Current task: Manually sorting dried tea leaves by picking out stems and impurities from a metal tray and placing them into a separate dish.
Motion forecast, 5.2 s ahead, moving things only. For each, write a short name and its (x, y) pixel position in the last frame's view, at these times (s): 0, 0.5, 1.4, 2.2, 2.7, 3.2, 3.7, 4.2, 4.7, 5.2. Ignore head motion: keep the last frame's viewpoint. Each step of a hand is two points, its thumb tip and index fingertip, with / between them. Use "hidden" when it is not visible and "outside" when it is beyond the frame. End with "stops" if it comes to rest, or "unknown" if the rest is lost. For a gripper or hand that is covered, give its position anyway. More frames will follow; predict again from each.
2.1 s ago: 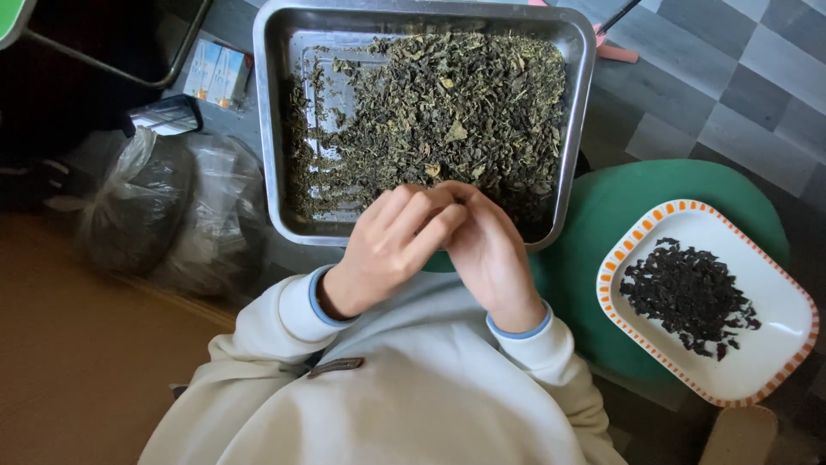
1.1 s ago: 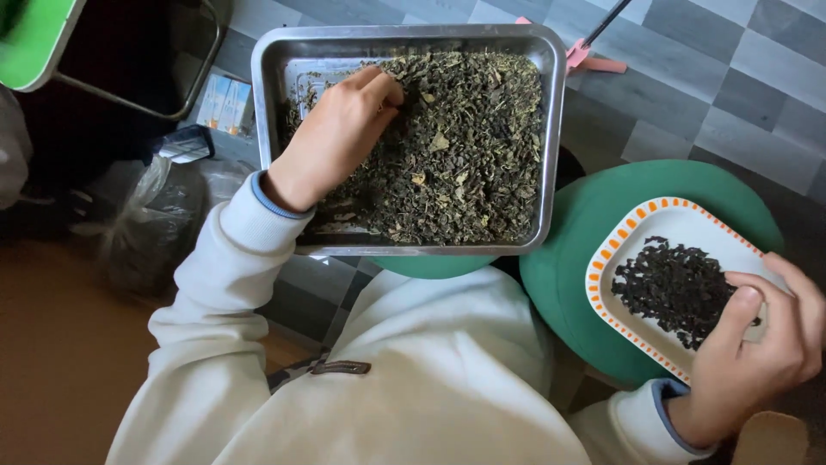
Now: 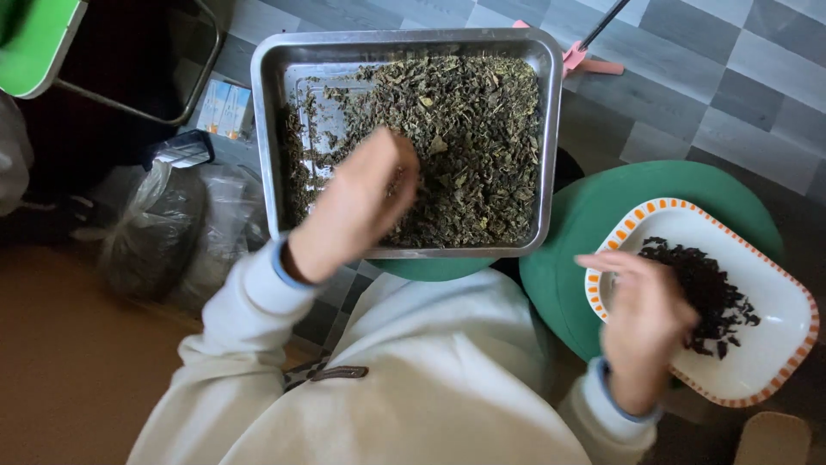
small dark tea leaf piece: hidden hidden hidden hidden hidden hidden (464, 142) (468, 177) (463, 171) (470, 167)
left hand: (403, 169)/(413, 171) (479, 255)/(477, 251) (483, 178)/(486, 81) (474, 141)/(492, 107) (491, 135)/(527, 109) (502, 139)/(506, 142) (461, 152)/(473, 141) (460, 170)/(474, 163) (459, 176)/(470, 164) (461, 171)/(473, 155)
right hand: (633, 267)/(606, 257) (488, 243)/(483, 239) (700, 287)/(696, 279) (695, 287)/(695, 280) (691, 285)/(689, 280) (695, 289)/(692, 283) (538, 262)/(542, 245) (469, 184)/(475, 175) (472, 172)/(470, 174) (487, 170)/(476, 173)

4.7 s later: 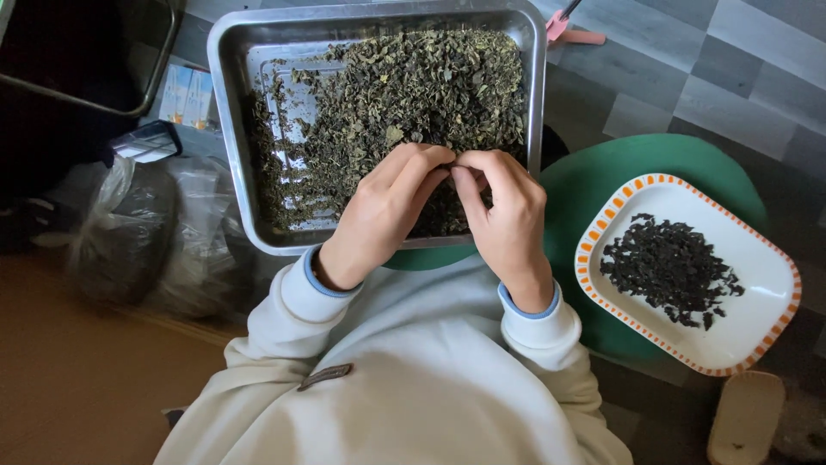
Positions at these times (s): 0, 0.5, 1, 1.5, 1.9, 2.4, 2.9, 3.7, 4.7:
small dark tea leaf piece: (450, 164) (458, 159) (466, 159) (459, 166) (458, 168) (474, 174) (490, 179) (711, 298) (710, 304)
left hand: (446, 169)/(458, 157) (449, 164)/(461, 147) (455, 168)/(466, 142) (452, 168)/(462, 140) (447, 161)/(462, 143) (446, 165)/(465, 153) (452, 166)/(460, 150) (454, 150)/(481, 145) (560, 220)/(568, 208)
right hand: (460, 164)/(458, 166) (476, 161)/(464, 164) (482, 164)/(473, 158) (482, 163)/(473, 156) (478, 169)/(469, 162) (463, 176)/(465, 167) (499, 177)/(498, 174) (724, 299)/(722, 302) (723, 308)/(723, 311)

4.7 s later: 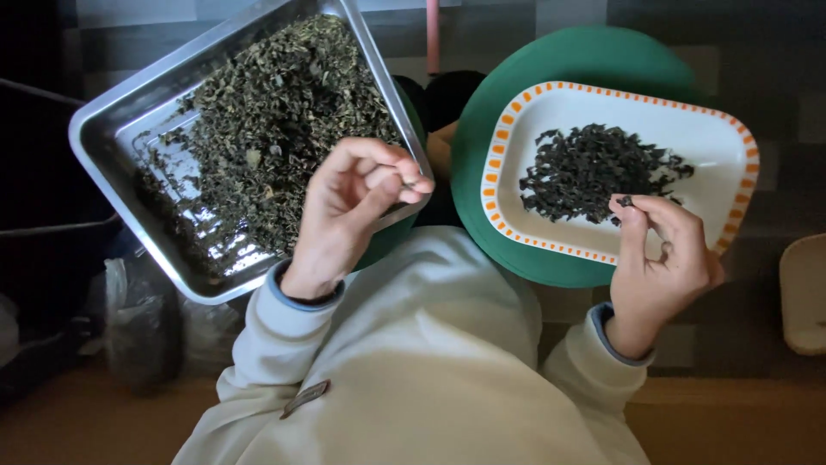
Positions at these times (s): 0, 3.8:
left hand: (394, 179)/(396, 164) (110, 435)/(149, 418)
right hand: (639, 199)/(638, 203) (269, 130)/(252, 123)

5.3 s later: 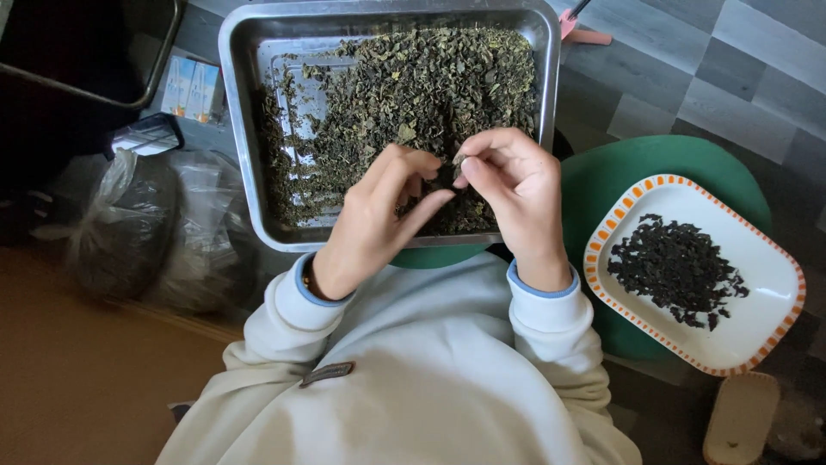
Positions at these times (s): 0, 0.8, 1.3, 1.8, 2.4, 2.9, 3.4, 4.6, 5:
small dark tea leaf piece: hidden hidden hidden (438, 129) (446, 171) (448, 173) (454, 181) hidden hidden
left hand: (446, 192)/(437, 166) (424, 177)/(420, 174) (387, 157)/(384, 166) (394, 162)/(390, 166) (428, 182)/(428, 183) (424, 179)/(424, 179) (443, 187)/(442, 190) (374, 190)/(357, 185) (387, 194)/(371, 186)
right hand: (467, 161)/(465, 152) (476, 148)/(476, 142) (421, 130)/(424, 109) (437, 131)/(434, 119) (451, 181)/(451, 165) (450, 182)/(452, 168) (456, 186)/(456, 165) (729, 299)/(726, 269) (684, 262)/(680, 253)

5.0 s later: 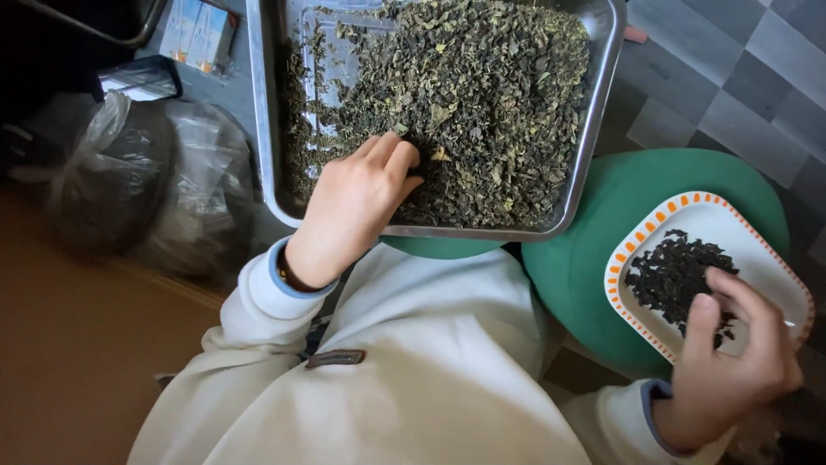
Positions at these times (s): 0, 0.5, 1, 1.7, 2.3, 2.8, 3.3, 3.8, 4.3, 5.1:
dark tea leaf with stem: hidden hidden hidden hidden hidden (470, 157) (482, 163) (483, 165) (484, 173) hidden
left hand: (416, 178)/(403, 168) (414, 167)/(403, 168) (430, 163)/(430, 154) (457, 158)/(461, 147) (447, 158)/(454, 153) (452, 156)/(460, 151) (463, 171)/(471, 161) (470, 169)/(476, 167) (470, 173)/(479, 171) (480, 201)/(475, 193)
right hand: (721, 285)/(717, 274) (626, 263)/(633, 252) (471, 177)/(492, 163) (480, 162)/(489, 160) (478, 170)/(488, 155) (480, 164)/(483, 159) (491, 163)/(498, 163) (488, 165)/(498, 170) (486, 171)/(496, 178) (487, 197)/(479, 194)

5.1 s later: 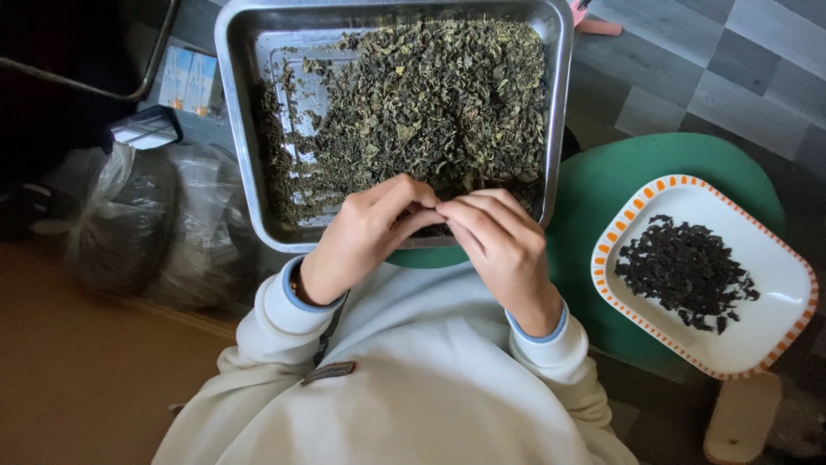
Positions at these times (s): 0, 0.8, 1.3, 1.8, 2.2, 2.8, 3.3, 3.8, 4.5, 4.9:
dark tea leaf with stem: hidden hidden hidden (473, 156) (464, 165) (465, 173) (468, 173) hidden hidden hidden
left hand: (441, 212)/(433, 205) (431, 148)/(430, 145) (456, 140)/(463, 142) (463, 155)/(469, 159) (453, 163)/(465, 158) (453, 172)/(460, 172) (458, 171)/(461, 173) (507, 213)/(510, 212) (542, 239)/(541, 230) (481, 196)/(476, 190)
right hand: (448, 207)/(437, 206) (773, 323)/(774, 316) unknown

